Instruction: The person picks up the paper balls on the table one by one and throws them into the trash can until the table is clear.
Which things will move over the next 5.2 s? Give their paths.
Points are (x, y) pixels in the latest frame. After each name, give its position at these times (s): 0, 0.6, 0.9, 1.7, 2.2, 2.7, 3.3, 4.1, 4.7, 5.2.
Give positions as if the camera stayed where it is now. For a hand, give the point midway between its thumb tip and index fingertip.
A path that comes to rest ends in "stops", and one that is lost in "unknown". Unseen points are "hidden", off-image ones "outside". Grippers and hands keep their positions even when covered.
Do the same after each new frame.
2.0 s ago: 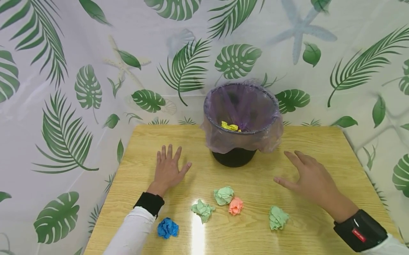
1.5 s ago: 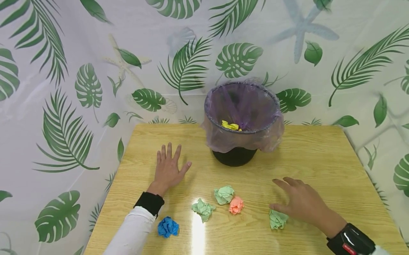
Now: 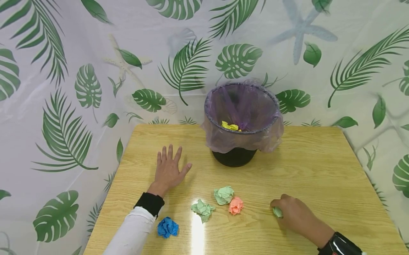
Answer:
light green crumpled paper ball: (278, 211) (288, 169) (290, 149) (260, 112) (250, 110) (243, 125) stops
right hand: (275, 207) (279, 166) (279, 147) (255, 112) (247, 110) (246, 110) (272, 119) (289, 147) (288, 160) (288, 161)

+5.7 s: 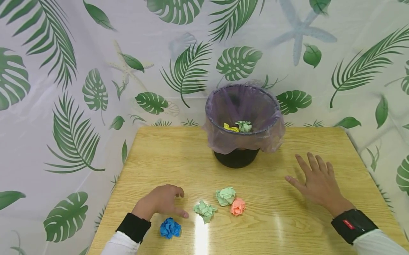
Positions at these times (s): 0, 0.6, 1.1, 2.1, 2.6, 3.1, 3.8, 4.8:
blue crumpled paper ball: (170, 228) (170, 229) (168, 228) (194, 169) (208, 137) (225, 118) hidden hidden
left hand: (194, 199) (188, 216) (185, 216) (202, 166) (213, 137) (228, 120) (239, 117) (221, 136)

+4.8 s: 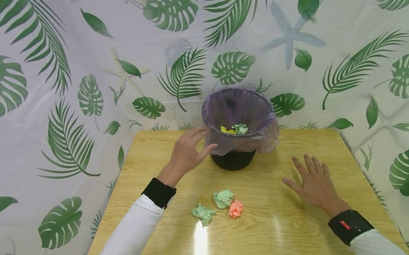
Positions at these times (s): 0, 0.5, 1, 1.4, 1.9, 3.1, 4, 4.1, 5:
light green crumpled paper ball: (203, 214) (203, 214) (203, 214) (206, 214) (207, 215) (205, 169) (216, 125) (218, 122) (236, 116)
left hand: (217, 138) (216, 163) (217, 192) (216, 206) (215, 212) (213, 167) (221, 128) (223, 124) (241, 117)

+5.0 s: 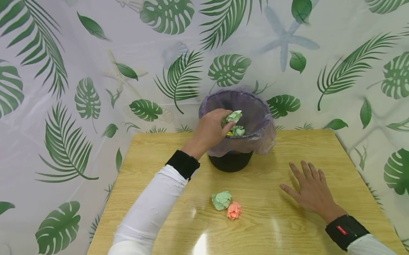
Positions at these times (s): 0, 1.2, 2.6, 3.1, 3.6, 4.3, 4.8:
left hand: (238, 119) (213, 133) (191, 162) (191, 166) stops
right hand: (286, 170) (283, 171) (282, 170) (274, 173) (253, 185) (237, 199) (234, 207)

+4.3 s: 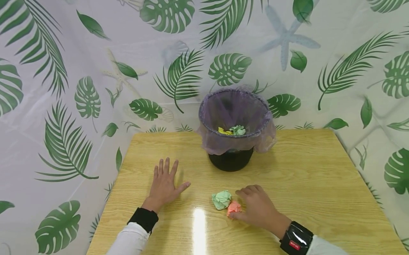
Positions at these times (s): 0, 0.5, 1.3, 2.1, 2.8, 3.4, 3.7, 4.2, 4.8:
orange crumpled paper ball: (234, 209) (233, 213) (240, 197) (246, 152) (249, 117) hidden hidden hidden hidden
right hand: (237, 198) (234, 206) (241, 192) (248, 151) (250, 119) (247, 119) (247, 123) (251, 134) (250, 155)

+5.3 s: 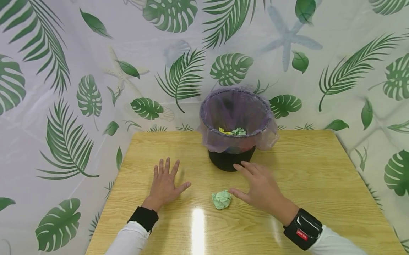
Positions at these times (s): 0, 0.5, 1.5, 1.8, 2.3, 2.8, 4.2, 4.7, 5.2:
light green crumpled paper ball: (222, 200) (222, 200) (221, 202) (221, 204) (223, 204) (227, 186) (240, 118) (237, 121) hidden
right hand: (236, 174) (226, 186) (223, 195) (224, 196) (228, 196) (229, 182) (241, 118) (239, 118) (238, 116)

